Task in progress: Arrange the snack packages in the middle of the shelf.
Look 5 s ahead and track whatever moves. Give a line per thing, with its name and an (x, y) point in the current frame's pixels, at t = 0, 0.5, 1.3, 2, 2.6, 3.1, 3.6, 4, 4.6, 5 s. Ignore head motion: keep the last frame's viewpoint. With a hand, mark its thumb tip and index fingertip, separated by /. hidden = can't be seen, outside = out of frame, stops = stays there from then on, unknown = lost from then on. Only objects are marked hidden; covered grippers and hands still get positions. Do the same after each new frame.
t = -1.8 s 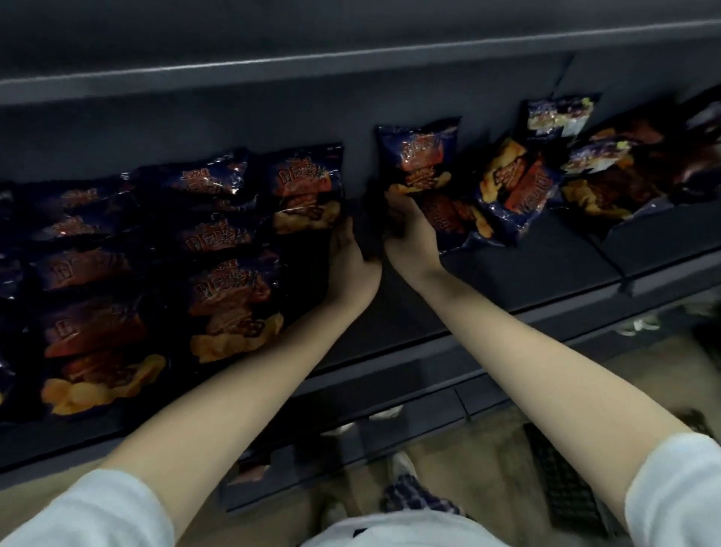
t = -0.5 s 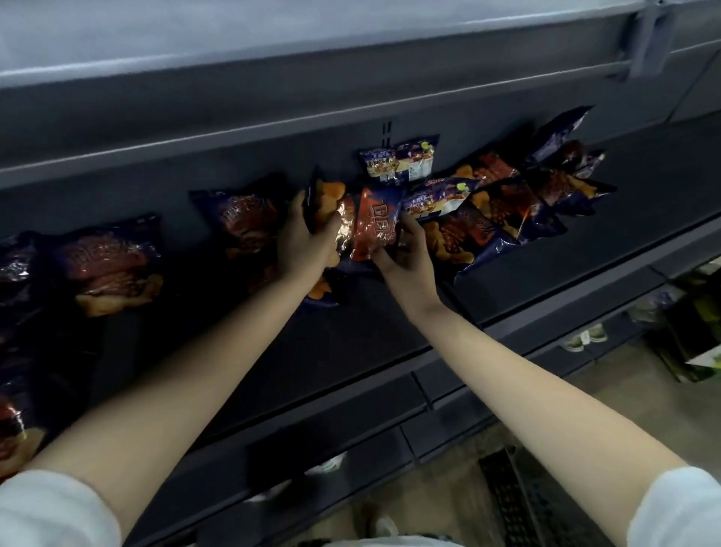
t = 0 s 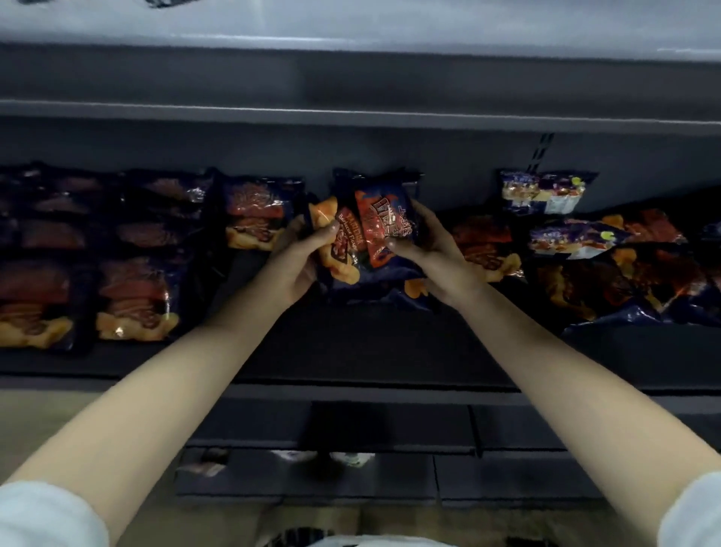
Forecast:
blue chip bag: (363, 237) (243, 269) (247, 249) (267, 249) (254, 239) (242, 234) stops
blue chip bag: (586, 291) (586, 291) (586, 291) (586, 291) (586, 291) (586, 291) (586, 291) (586, 291) (594, 289) (619, 293)
left hand: (338, 227)/(337, 211) (237, 269)/(228, 231) (243, 261)/(237, 233) (261, 330)/(265, 302) (262, 335)/(268, 316) (287, 312)/(299, 290) (394, 286)/(399, 258) (511, 301)/(520, 268) (573, 336)/(598, 297) (589, 316)/(614, 288)
right hand: (386, 248)/(398, 209) (263, 256)/(246, 224) (264, 284)/(269, 241) (284, 271)/(309, 252) (266, 260)/(300, 243) (289, 237)/(314, 208) (439, 256)/(461, 232) (573, 295)/(603, 270) (619, 343)/(641, 314) (674, 320)/(698, 299)

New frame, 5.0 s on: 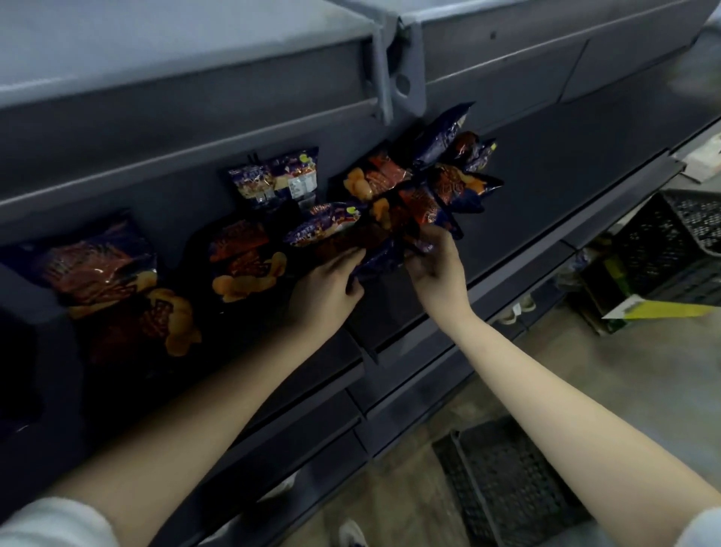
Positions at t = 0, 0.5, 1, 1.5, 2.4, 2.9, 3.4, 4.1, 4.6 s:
blue chip bag: (366, 250) (296, 213) outside outside outside outside outside stops
blue chip bag: (323, 223) (323, 223) (323, 223) (323, 223) (323, 223) (323, 223) (323, 223) (323, 223) (335, 235)
left hand: (354, 282)/(361, 248) (285, 274)/(277, 225) outside outside outside outside outside (303, 292)/(302, 244) (311, 274)/(327, 231)
right hand: (409, 255)/(418, 230) (298, 218)/(332, 201) outside outside outside outside (47, 411)/(51, 341) (348, 282)/(349, 239) (378, 295)/(379, 260)

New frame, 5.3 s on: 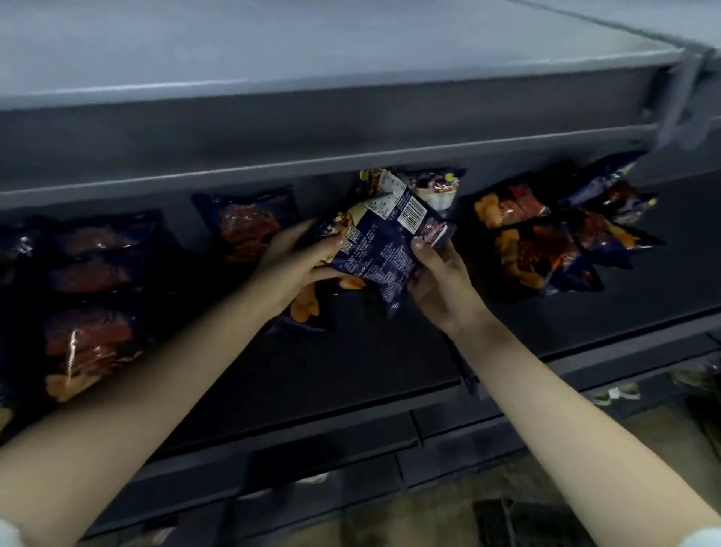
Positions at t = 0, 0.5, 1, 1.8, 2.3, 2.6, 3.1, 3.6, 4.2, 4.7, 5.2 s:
blue chip bag: (383, 239) (210, 261) (10, 314) (94, 395) (114, 372) (117, 361) (113, 357) (90, 378) stops
left hand: (341, 242)/(342, 223) (137, 286)/(125, 243) outside (57, 419)/outside (89, 411)/(71, 347) (94, 398)/(77, 338) (97, 399)/(76, 335) (279, 307)/(282, 259) (487, 296)/(490, 255) (532, 322)/(538, 286) (535, 314)/(536, 286)
right hand: (403, 241)/(405, 224) (211, 269)/(219, 245) (37, 394)/outside (101, 406)/(149, 334) (110, 389)/(156, 333) (115, 374)/(162, 321) (135, 370)/(179, 317) (341, 291)/(366, 249) (541, 281)/(560, 251) (574, 269)/(601, 281) (554, 273)/(577, 275)

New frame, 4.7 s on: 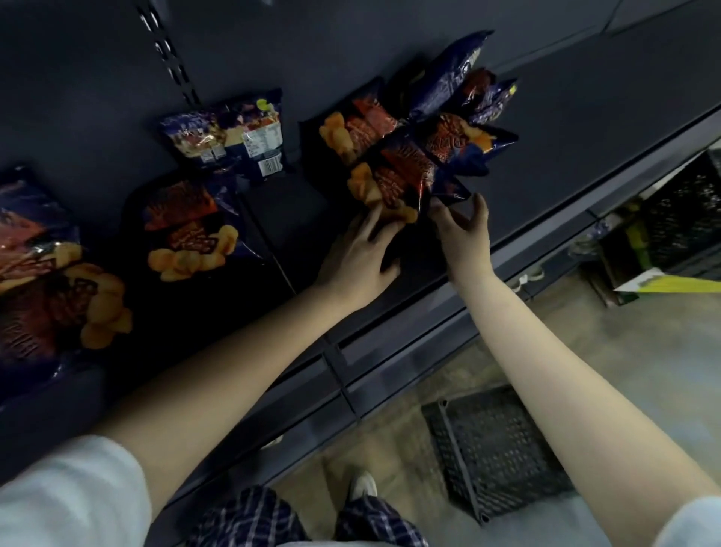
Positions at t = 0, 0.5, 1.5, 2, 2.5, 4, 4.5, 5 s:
blue chip bag: (402, 180) (393, 199) (259, 275) (84, 309) outside (79, 268) (65, 269) (27, 301)
blue chip bag: (28, 231) (28, 231) (28, 231) (28, 231) (28, 231) (28, 231) (28, 231) outside
blue chip bag: (62, 321) (62, 321) (62, 321) (56, 307) (51, 292) (229, 253) (253, 269) (242, 272)
left hand: (398, 261)/(399, 219) (380, 263)/(378, 228) (209, 273)/(190, 257) (2, 327)/outside outside (42, 290)/outside (20, 278)/outside outside
right hand: (422, 195)/(462, 196) (397, 206)/(425, 201) (243, 306)/(254, 258) (45, 325)/(70, 281) outside/(4, 309) (92, 271)/(118, 244) (41, 268)/(96, 213) (20, 283)/(51, 285)

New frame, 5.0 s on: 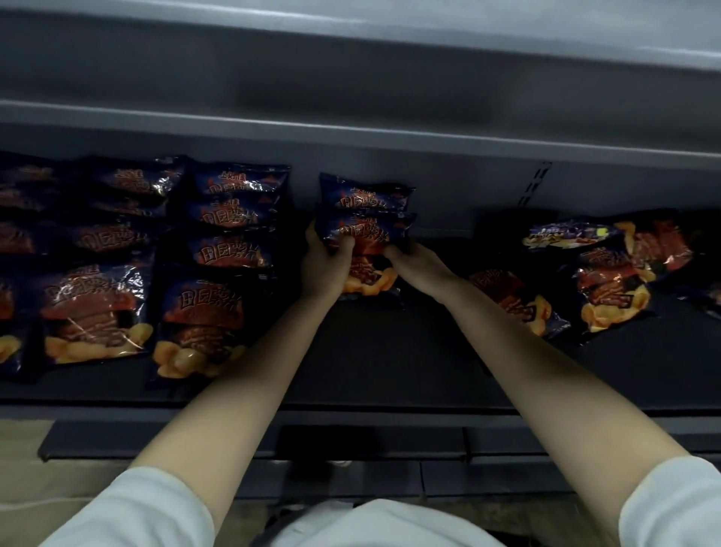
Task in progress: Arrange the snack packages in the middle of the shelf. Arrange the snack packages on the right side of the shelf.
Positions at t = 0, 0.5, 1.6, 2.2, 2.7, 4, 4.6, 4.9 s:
blue chip bag: (204, 325) (204, 325) (236, 318) (238, 313) (231, 314) (211, 325) stops
blue chip bag: (365, 255) (350, 249) (343, 256) stops
blue chip bag: (366, 197) (344, 194) stops
blue chip bag: (515, 302) (515, 302) (515, 302) (515, 302) (515, 302) (510, 313) (508, 313) (458, 287)
left hand: (347, 234)/(316, 215) (333, 235)/(297, 220) (213, 313)/(170, 258) (234, 333)/(210, 279) (236, 339)/(209, 282) (489, 276)/(461, 237) (499, 296)/(467, 258) (436, 268)/(391, 217)
right hand: (383, 244)/(381, 252) (365, 244)/(383, 228) (247, 338)/(249, 279) (244, 336)/(245, 280) (254, 352)/(256, 291) (551, 345)/(579, 313) (523, 319)/(565, 292) (472, 295)/(491, 251)

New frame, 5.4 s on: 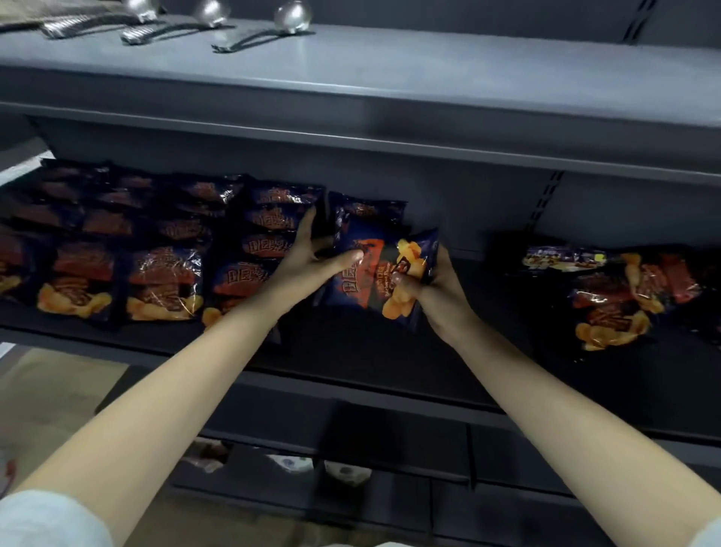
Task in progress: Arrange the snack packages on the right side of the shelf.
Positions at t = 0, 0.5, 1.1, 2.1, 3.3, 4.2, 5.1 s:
blue chip bag: (381, 272) (359, 274) (357, 302) (343, 280) (378, 278) stops
blue chip bag: (608, 310) (608, 310) (608, 310) (608, 310) (610, 300) (567, 306) (374, 305)
left hand: (360, 254)/(319, 207) (344, 282)/(346, 255) (345, 289)/(357, 251) (340, 327)/(345, 267) (532, 329)/(533, 282) (588, 314)/(567, 292) (352, 326)/(323, 256)
right hand: (393, 280)/(406, 244) (394, 275)/(421, 245) (369, 311)/(380, 290) (360, 296)/(380, 263) (556, 321)/(578, 289) (650, 322)/(658, 289) (387, 303)/(401, 263)

